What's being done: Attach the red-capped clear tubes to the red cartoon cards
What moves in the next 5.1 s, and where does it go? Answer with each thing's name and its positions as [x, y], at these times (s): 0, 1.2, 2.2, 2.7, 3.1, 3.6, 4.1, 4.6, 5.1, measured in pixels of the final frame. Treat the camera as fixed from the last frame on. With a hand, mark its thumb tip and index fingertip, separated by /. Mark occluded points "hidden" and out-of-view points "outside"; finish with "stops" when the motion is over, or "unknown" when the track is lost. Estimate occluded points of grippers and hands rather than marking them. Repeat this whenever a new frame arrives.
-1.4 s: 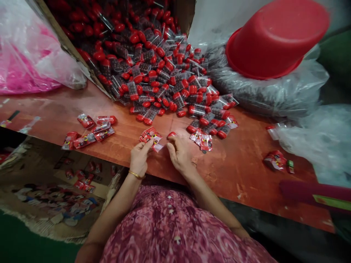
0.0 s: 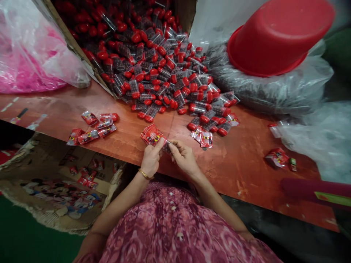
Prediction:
red-capped clear tube: [167, 146] hidden [120, 130] stops
red cartoon card sleeve: [161, 141] hidden [120, 130] stops
red-capped clear tube: hidden hidden [174, 136] [175, 136] [176, 135] [175, 146] [176, 143] [179, 144] [176, 146]
red cartoon card sleeve: hidden hidden [154, 134] [157, 131] [156, 145] [158, 140] [158, 140] [160, 138] [161, 140]
left hand: [167, 139]/[166, 142] [158, 134]/[162, 136] [155, 133]/[157, 132] [156, 134]/[156, 135] [156, 139]/[153, 144] [157, 134]/[156, 140] [157, 134]/[158, 139] [158, 132]/[159, 137] [160, 132]/[161, 138]
right hand: [169, 144]/[166, 142] [153, 134]/[163, 137] [170, 142]/[170, 139] [163, 130]/[163, 137] [170, 143]/[167, 149] [182, 145]/[174, 139] [180, 146]/[178, 143] [184, 148]/[175, 143] [181, 154]/[177, 141]

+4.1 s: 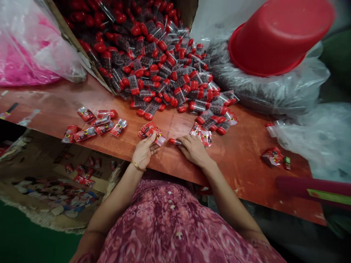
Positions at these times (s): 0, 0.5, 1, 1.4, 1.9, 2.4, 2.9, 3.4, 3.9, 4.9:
red-capped clear tube: [176, 142] [179, 143] [177, 145] [176, 147] [174, 152] [175, 152] [175, 153] [173, 150] [172, 148] [172, 145]
red cartoon card sleeve: [158, 138] [160, 137] [161, 138] [160, 137] [162, 138] [164, 140] [163, 140] [163, 140] [163, 140] [164, 130]
left hand: [157, 132]/[157, 137] [158, 131]/[159, 136] [160, 131]/[160, 136] [158, 131]/[159, 135] [161, 131]/[162, 136] [163, 133]/[163, 137] [162, 133]/[161, 141] [168, 139]/[166, 141] [171, 143]/[169, 143] [165, 135]/[168, 143]
right hand: [179, 145]/[177, 141] [184, 147]/[175, 141] [181, 152]/[177, 139] [182, 152]/[178, 143] [184, 152]/[176, 151] [183, 149]/[182, 162] [184, 150]/[180, 160] [182, 147]/[180, 159] [180, 145]/[176, 156] [180, 143]/[172, 151]

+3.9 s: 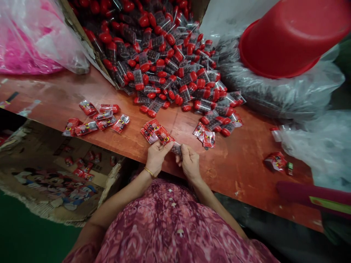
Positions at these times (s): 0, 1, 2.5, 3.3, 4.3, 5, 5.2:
red-capped clear tube: [175, 148] [175, 144] [175, 145] [175, 142] [178, 141] stops
red cartoon card sleeve: [166, 139] [169, 128] [164, 128] [166, 129] [167, 130] [165, 131] [154, 123]
left hand: [175, 143]/[172, 142] [170, 134]/[171, 142] [162, 126]/[162, 132] [168, 129]/[167, 138] [172, 135]/[173, 138] [168, 134]/[170, 141] [161, 127]/[164, 129]
right hand: [183, 145]/[178, 156] [183, 143]/[175, 150] [184, 142]/[177, 151] [179, 151]/[176, 142] [177, 147]/[180, 135] [177, 148]/[179, 137] [180, 147]/[181, 138]

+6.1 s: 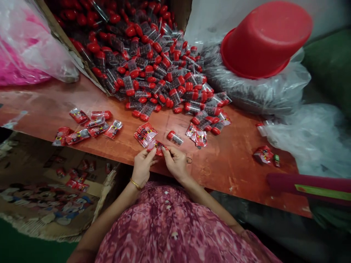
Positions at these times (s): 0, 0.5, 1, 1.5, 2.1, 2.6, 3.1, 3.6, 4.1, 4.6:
red-capped clear tube: [175, 138] [179, 139] [181, 147] [171, 153] [166, 147] [158, 144] [136, 142] [114, 140] [91, 138] [91, 138]
red cartoon card sleeve: [158, 148] [157, 144] [158, 142] [161, 145] [158, 141] [155, 142] [134, 141] [113, 140] [91, 138] [91, 138]
tube in red cartoon sleeve: [101, 115] [101, 115] [101, 115] [101, 115] [101, 115] [101, 115] [101, 115] [101, 109] [98, 107] [98, 107]
tube in red cartoon sleeve: [78, 136] [78, 136] [78, 136] [78, 136] [78, 136] [78, 136] [78, 136] [75, 135] [69, 137] [69, 137]
left hand: [159, 149]/[158, 150] [155, 142]/[154, 144] [155, 141]/[155, 145] [156, 142]/[157, 143] [164, 144]/[163, 143] [164, 147]/[163, 146] unknown
right hand: [165, 149]/[160, 152] [179, 141]/[168, 139] [185, 148]/[185, 151] [174, 154]/[175, 156] [169, 151]/[164, 144] [163, 152]/[161, 146] [167, 151]/[162, 149] [180, 144]/[176, 143] [199, 121]/[204, 113] [177, 132]/[178, 125]

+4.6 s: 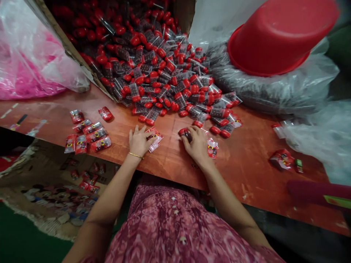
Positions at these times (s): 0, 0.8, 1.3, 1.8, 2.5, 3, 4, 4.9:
red-capped clear tube: [185, 133] [185, 136] [185, 136] [185, 147] [177, 156] [174, 153] [171, 149] [169, 152]
red cartoon card sleeve: [154, 139] [163, 141] [160, 144] [162, 144] [167, 143] [163, 143] [162, 136] [157, 142]
left hand: [156, 137]/[154, 133] [162, 144]/[163, 149] [162, 141]/[159, 145] [161, 138]/[158, 144] [175, 148]/[170, 145] [174, 146]/[173, 146] [173, 141]/[174, 142] [171, 140]/[174, 141]
right hand: [183, 136]/[184, 129] [167, 142]/[165, 148] [169, 142]/[169, 145] [186, 149]/[182, 147] [181, 155]/[177, 153] [177, 150]/[176, 149] [172, 153]/[170, 151] [167, 153]/[165, 151]

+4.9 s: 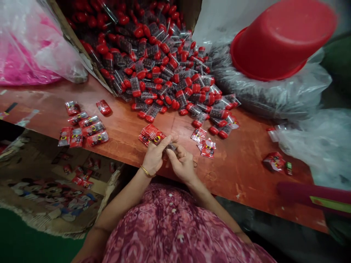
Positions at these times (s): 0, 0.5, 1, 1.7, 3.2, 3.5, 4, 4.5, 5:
red-capped clear tube: [170, 148] [168, 145] [96, 139] stops
red cartoon card sleeve: [158, 137] [126, 138] [96, 139] stops
red-capped clear tube: hidden hidden hidden hidden [177, 144] [184, 151] [179, 154] [175, 152] [173, 148]
red cartoon card sleeve: hidden hidden [151, 137] [157, 133] [158, 139] [160, 139] [164, 143] [159, 138] [160, 137]
left hand: [172, 136]/[174, 137] [163, 138]/[168, 138] [108, 120]/[118, 121] [155, 134]/[156, 129] [156, 136]/[156, 140] [158, 136]/[157, 142] [163, 140]/[161, 147] [172, 148]/[167, 143] [167, 141]/[167, 143]
right hand: [167, 150]/[164, 147] [157, 147]/[166, 150] [188, 123]/[195, 117] [165, 135]/[163, 133] [182, 149]/[181, 143] [187, 158]/[183, 147] [184, 161]/[179, 148] [177, 159]/[176, 145] [172, 156]/[173, 142]

